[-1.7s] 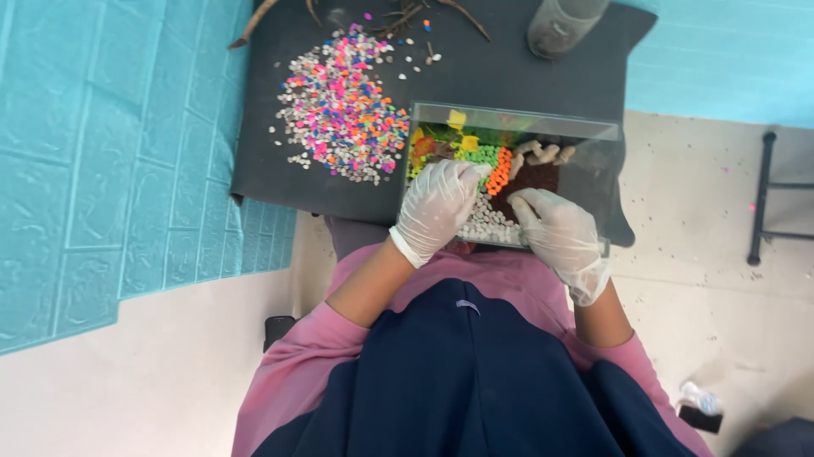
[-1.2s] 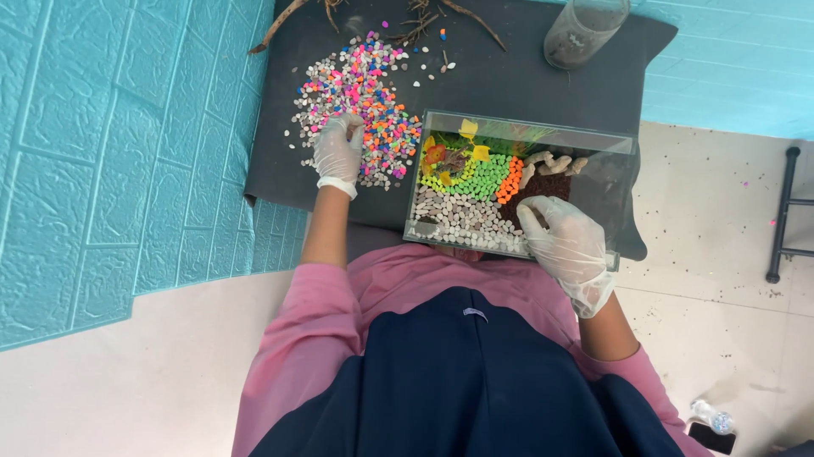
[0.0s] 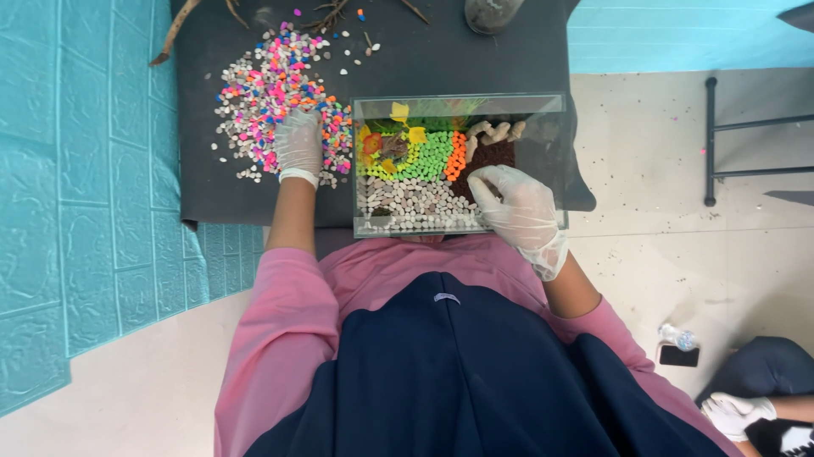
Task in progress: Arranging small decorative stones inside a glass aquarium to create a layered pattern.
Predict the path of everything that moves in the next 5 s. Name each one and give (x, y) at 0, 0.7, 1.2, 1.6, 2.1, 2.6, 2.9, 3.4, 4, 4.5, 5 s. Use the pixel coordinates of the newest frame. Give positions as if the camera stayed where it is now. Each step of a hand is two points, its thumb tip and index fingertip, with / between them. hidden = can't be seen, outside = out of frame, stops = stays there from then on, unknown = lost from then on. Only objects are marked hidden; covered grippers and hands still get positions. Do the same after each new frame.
left hand: (317, 121)/(315, 116) (432, 168)/(433, 159) (435, 163)/(428, 154) stops
right hand: (471, 179)/(471, 182) (432, 175)/(432, 158) (441, 162)/(438, 152) (464, 173)/(460, 164) (457, 175)/(464, 172) (454, 177)/(469, 172) (444, 182)/(454, 173) (456, 184)/(463, 168) (446, 159)/(444, 155) (445, 159)/(448, 156) (454, 159)/(460, 159)

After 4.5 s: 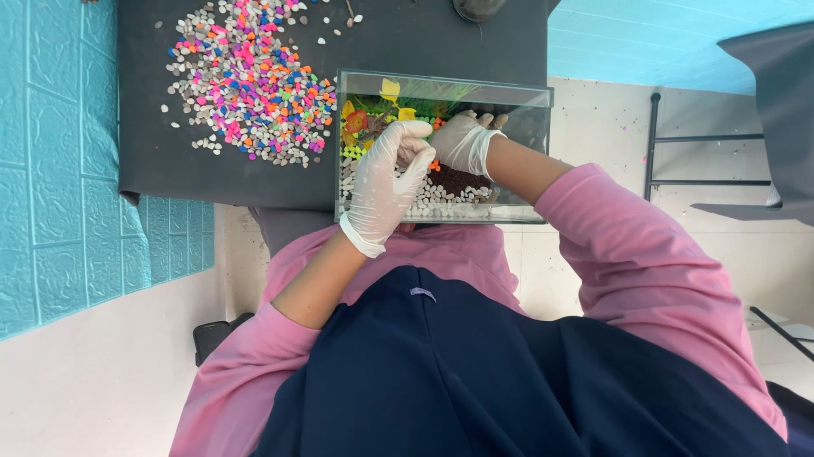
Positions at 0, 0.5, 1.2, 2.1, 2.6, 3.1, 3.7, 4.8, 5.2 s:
left hand: (431, 150)/(427, 131) (430, 150)/(428, 133) (432, 153)/(429, 136) (427, 151)/(426, 135) (429, 151)/(426, 134) (429, 151)/(425, 133) (426, 151)/(427, 143) (299, 59)/(303, 61) (298, 56)/(305, 66)
right hand: (430, 146)/(433, 142) (435, 147)/(442, 147) (439, 146)/(449, 151) (444, 147)/(459, 150) (450, 148)/(462, 151) (455, 143)/(464, 148) (441, 179)/(441, 171) (441, 174)/(446, 176) (440, 172)/(448, 175)

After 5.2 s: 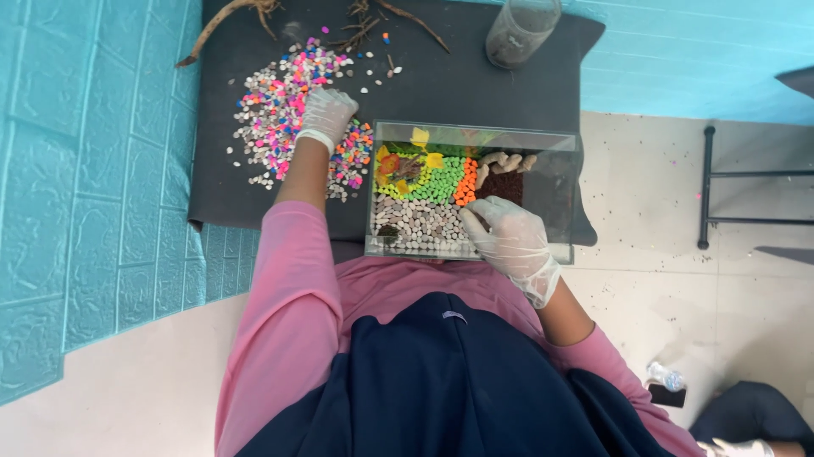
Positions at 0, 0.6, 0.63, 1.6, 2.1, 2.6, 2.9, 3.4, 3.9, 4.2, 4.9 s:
small orange pebble: hidden (327, 97) (323, 98) (453, 191) hidden hidden hidden hidden hidden hidden hidden
left hand: (340, 104)/(346, 112) (336, 100)/(333, 91) (332, 99)/(329, 90) (449, 188)/(449, 182) (439, 206)/(431, 209) stops
right hand: (460, 211)/(468, 214) (459, 210)/(467, 215) (459, 211)/(466, 214) (447, 199)/(451, 182) (485, 189)/(482, 191) (470, 173)/(467, 179) (471, 164)/(472, 167) (466, 162)/(475, 159) (484, 175)/(475, 181) (523, 155)/(529, 140) (519, 161)/(526, 147)

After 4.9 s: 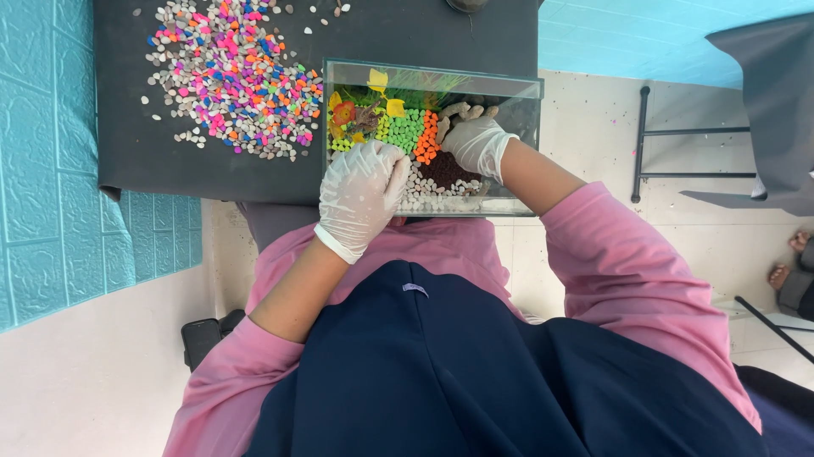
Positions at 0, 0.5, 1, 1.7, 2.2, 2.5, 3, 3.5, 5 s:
left hand: (402, 157)/(395, 166) (409, 161)/(400, 165) (410, 164)/(401, 171) (239, 90)/(244, 78) (255, 72)/(257, 64) (253, 75)/(255, 69) (256, 67)/(253, 64) (381, 132)/(391, 131) (420, 156)/(423, 154)
right hand: (479, 114)/(486, 99) (483, 110)/(490, 97) (456, 147)/(454, 142) (450, 165)/(450, 159) (454, 165)/(457, 163) (454, 164)/(458, 167) (449, 166)/(455, 168) (445, 147)/(440, 138) (447, 136)/(456, 149)

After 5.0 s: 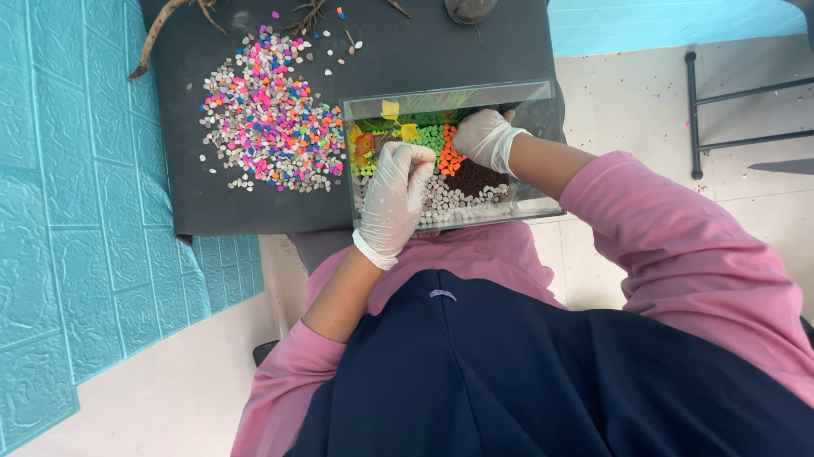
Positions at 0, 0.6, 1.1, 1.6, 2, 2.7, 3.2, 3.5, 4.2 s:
right hand: (466, 138)/(476, 149) (449, 144)/(455, 150) (457, 148)/(455, 149) (475, 138)/(470, 132) (481, 130)/(473, 119) (472, 149)/(475, 144) (442, 161)/(428, 158) (436, 165)/(428, 157) (461, 130)/(469, 129)

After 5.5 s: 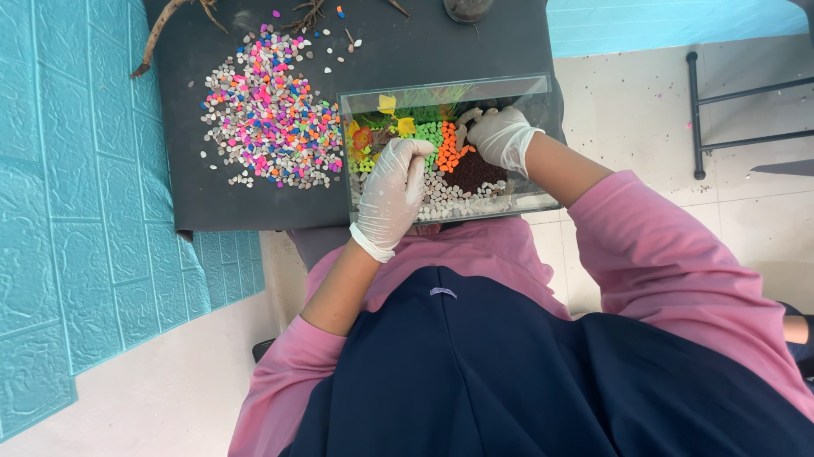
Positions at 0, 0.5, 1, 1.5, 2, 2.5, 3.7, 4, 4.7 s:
right hand: (479, 134)/(477, 127) (487, 129)/(482, 132) (484, 127)/(481, 120) (482, 128)/(478, 117) (483, 133)/(483, 122) (485, 153)/(467, 127) (476, 181)/(470, 149) (483, 158)/(472, 135) (480, 176)/(463, 141)

